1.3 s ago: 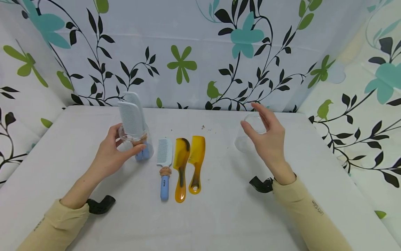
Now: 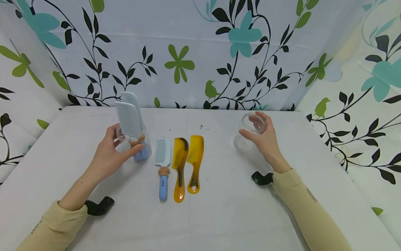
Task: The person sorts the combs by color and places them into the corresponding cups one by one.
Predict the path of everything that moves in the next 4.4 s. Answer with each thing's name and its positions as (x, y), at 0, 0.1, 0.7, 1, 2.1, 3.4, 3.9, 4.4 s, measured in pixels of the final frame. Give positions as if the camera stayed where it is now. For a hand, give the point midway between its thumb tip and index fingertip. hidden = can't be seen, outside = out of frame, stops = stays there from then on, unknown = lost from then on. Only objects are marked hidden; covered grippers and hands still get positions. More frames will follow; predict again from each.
yellow comb with a hole in its handle: (196, 161) (196, 161) (196, 161) (196, 161) (196, 161) (196, 161) (202, 164) (205, 165)
left hand: (129, 134) (129, 134) (109, 120) (110, 122) (200, 144) stops

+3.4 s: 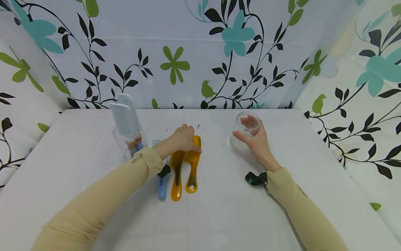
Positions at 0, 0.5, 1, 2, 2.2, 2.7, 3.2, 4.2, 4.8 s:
yellow comb with a hole in its handle: (194, 161) (194, 161) (197, 162) (197, 159) (198, 156) (208, 140) (214, 129) (231, 109) (234, 98)
left hand: (193, 143) (193, 145) (195, 145) (196, 137) (197, 133) (204, 119) (204, 107) (211, 91) (210, 84)

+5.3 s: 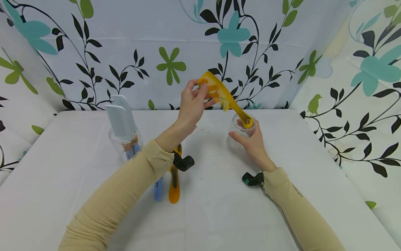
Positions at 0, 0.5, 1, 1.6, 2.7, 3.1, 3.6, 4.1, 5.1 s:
yellow comb with a hole in its handle: (228, 98) (231, 111) (235, 117) (239, 122) stops
left hand: (204, 84) (212, 95) (220, 103) (214, 110) (187, 133) (179, 139) (171, 144) stops

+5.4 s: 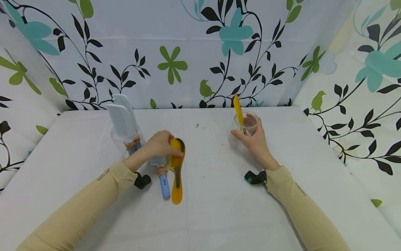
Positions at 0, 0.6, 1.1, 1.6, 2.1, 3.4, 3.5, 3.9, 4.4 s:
yellow comb with a dark stripe: (177, 169) (179, 169) (181, 170) (184, 169) (189, 165) (206, 152) (206, 148) (208, 128) (208, 114)
left hand: (174, 146) (178, 145) (179, 142) (183, 139) (186, 135) (193, 121) (191, 118) (184, 106) (178, 98)

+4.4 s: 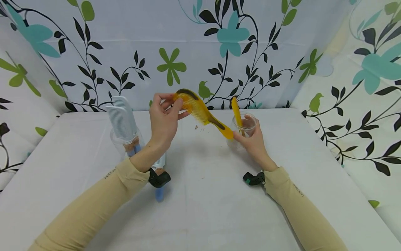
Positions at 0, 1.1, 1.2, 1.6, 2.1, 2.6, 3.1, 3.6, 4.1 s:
yellow comb with a dark stripe: (206, 114) (212, 103) (215, 104) (225, 110) (232, 115) (238, 122) stops
left hand: (176, 99) (181, 93) (184, 95) (198, 101) (209, 102) (216, 108) (206, 116) (181, 117) (153, 126)

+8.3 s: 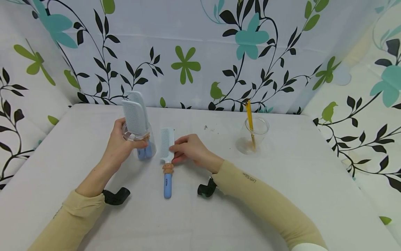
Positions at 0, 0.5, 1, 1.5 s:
light blue comb with a bear handle: (168, 165) (168, 142) (168, 113) (159, 102)
right hand: (168, 148) (171, 122) (176, 95) (168, 89)

